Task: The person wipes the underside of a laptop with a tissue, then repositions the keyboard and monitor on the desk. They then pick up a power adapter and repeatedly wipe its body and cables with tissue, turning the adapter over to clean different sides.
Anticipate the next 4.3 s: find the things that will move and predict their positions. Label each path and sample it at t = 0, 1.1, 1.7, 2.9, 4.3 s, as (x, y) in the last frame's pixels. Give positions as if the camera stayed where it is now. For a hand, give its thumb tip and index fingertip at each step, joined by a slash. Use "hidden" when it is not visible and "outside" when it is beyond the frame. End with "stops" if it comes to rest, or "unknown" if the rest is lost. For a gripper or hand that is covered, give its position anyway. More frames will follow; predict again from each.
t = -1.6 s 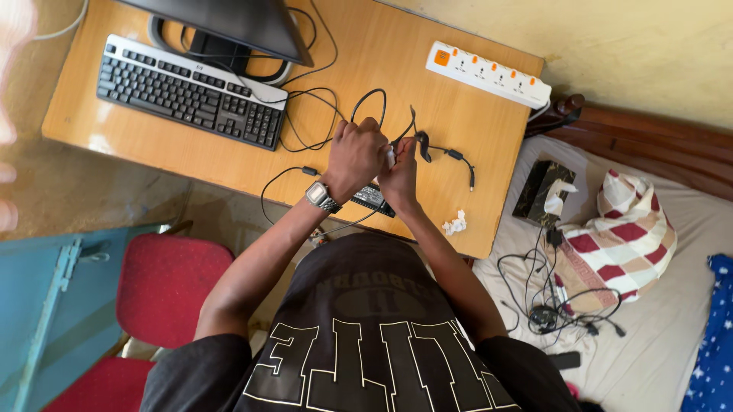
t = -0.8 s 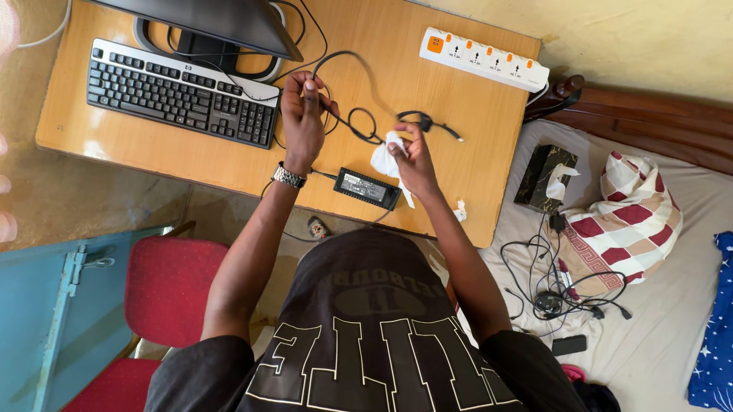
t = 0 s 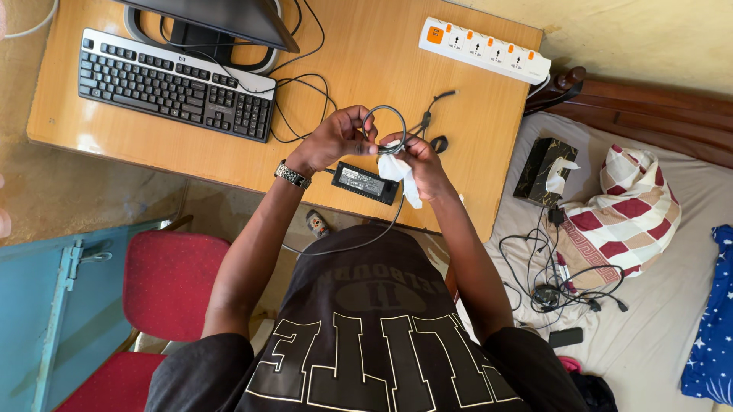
white tissue: (397, 172) (384, 158) (395, 162) (390, 169) (389, 152)
left hand: (373, 151)/(371, 130) (361, 124)/(357, 118) (357, 126)/(361, 117) (339, 105)/(311, 56) (395, 203)/(404, 222)
right hand: (395, 152)/(388, 142) (382, 144)/(377, 139) (392, 145)/(385, 142) (388, 161)/(380, 154) (392, 134)/(387, 134)

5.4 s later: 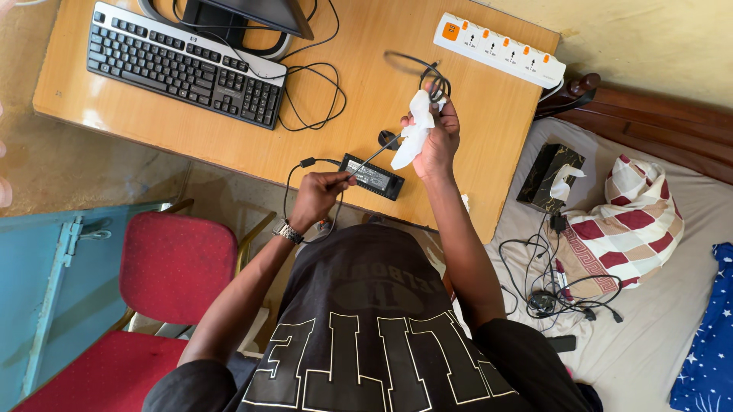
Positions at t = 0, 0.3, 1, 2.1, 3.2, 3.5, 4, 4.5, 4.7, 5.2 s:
white tissue: (415, 128) (406, 137) (373, 163) (413, 189) (403, 157) (402, 155) (406, 139) (396, 155) (412, 145) (389, 146)
left hand: (347, 183)/(351, 173) (346, 183)/(348, 171) (355, 118)/(356, 125) (313, 74)/(304, 62) (379, 182)/(380, 178) (374, 187)/(373, 181) (364, 207)/(370, 207) (382, 166)/(386, 180) (384, 178)/(386, 185) (377, 156)/(387, 165)
right hand: (427, 107)/(426, 92) (409, 113)/(408, 102) (373, 154)/(369, 148) (405, 164)/(401, 173) (405, 132)/(404, 122) (405, 125)/(398, 113) (413, 106)/(411, 96) (393, 132)/(398, 124) (417, 125)/(417, 110) (397, 130)/(393, 112)

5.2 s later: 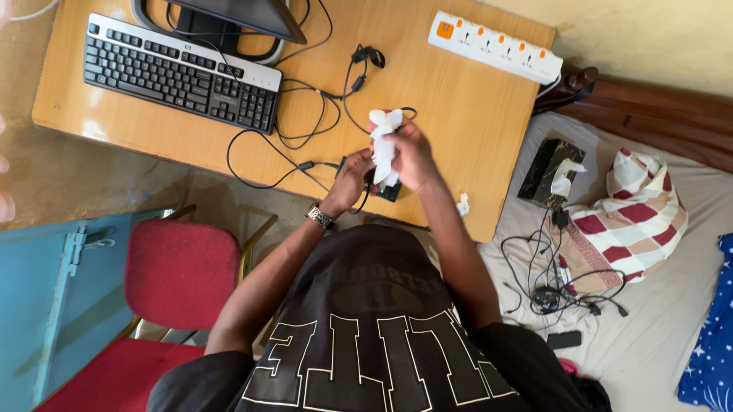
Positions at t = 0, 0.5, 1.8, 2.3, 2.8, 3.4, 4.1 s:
white tissue: (384, 144) (411, 132) (427, 129) (418, 119) (386, 139) (404, 136) (395, 143)
left hand: (372, 155)/(383, 163) (376, 183)/(377, 184) (362, 209)/(359, 211) (372, 196)/(373, 197) (379, 163)/(381, 168) (360, 175)/(365, 173) (365, 172)/(367, 185)
right hand: (390, 128)/(386, 111) (411, 118)/(401, 112) (425, 112)/(421, 99) (422, 103)/(416, 99) (386, 125)/(384, 114) (402, 123)/(399, 120) (396, 130)/(386, 115)

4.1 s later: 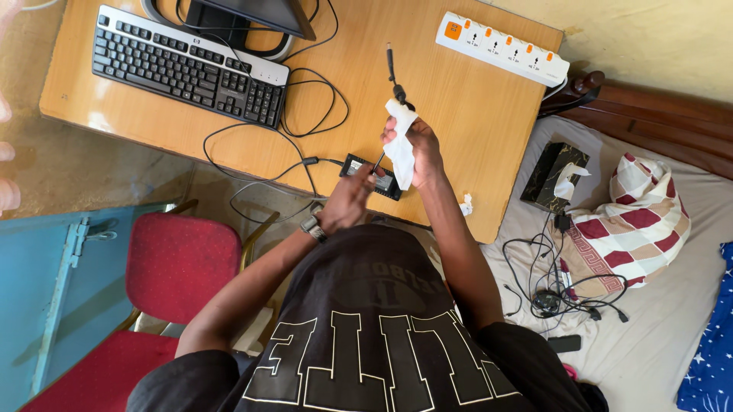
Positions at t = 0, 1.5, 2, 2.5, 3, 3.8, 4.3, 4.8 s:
white tissue: (400, 141) (385, 137) (387, 130) (416, 130) (416, 129) (432, 167) (415, 156) (401, 153)
left hand: (369, 170)/(371, 183) (363, 122)/(379, 118) (368, 130)/(377, 135) (375, 145)/(381, 139) (395, 147)/(389, 152) (391, 141)/(381, 134) (385, 146)/(385, 142) (389, 160)/(393, 152)
right hand: (401, 127)/(391, 112) (393, 134)/(385, 124) (405, 131)/(393, 115) (435, 120)/(419, 106) (423, 136)/(415, 127) (441, 154)/(445, 140) (415, 161)/(417, 146) (397, 153)/(404, 140)

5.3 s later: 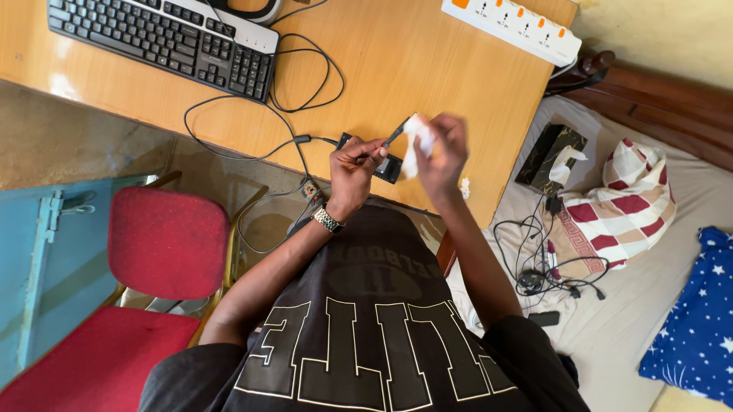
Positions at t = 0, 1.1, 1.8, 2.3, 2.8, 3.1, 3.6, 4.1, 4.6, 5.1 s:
white tissue: (417, 140) (407, 153) (405, 153) (423, 140) (395, 160) (401, 151) (407, 152) (404, 155) (408, 155) (411, 137)
left hand: (386, 151)/(386, 141) (365, 150)/(380, 137) (365, 140)/(381, 155) (365, 137)/(374, 160) (365, 135)/(368, 149) (368, 136)/(370, 150) (369, 136)/(372, 153) (379, 144)/(374, 141) (383, 154)/(385, 148) (376, 151)/(381, 128)
right hand: (405, 139)/(411, 125) (405, 146)/(408, 131) (399, 140)/(401, 123) (415, 127)/(418, 112) (394, 141)/(395, 126) (399, 138)/(401, 121) (408, 131)/(408, 117) (407, 139)/(408, 118) (410, 136)/(411, 119) (397, 127)/(402, 120)

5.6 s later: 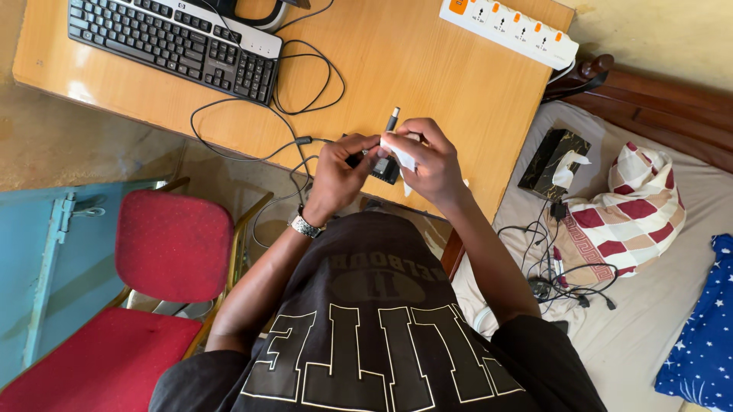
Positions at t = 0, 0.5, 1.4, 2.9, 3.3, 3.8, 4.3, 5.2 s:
black power adapter with cable: (379, 165) (380, 171) (355, 169) (375, 172) (401, 154) (411, 118) (406, 134) (388, 132)
white tissue: (401, 153) (408, 152) (521, 119) (446, 161) (448, 177) (405, 159) (430, 141) (425, 165)
left hand: (380, 152)/(381, 140) (379, 153)/(381, 140) (357, 89)/(366, 73) (393, 175)/(411, 145) (397, 176)/(404, 135) (396, 97)/(419, 108) (375, 109)/(425, 122) (374, 108)/(410, 125)
right hand: (400, 146)/(392, 129) (409, 132)/(409, 115) (530, 102)/(542, 95) (440, 147)/(457, 136) (455, 167)/(464, 161) (417, 174)/(401, 154) (434, 151)/(430, 142) (441, 185)/(415, 168)

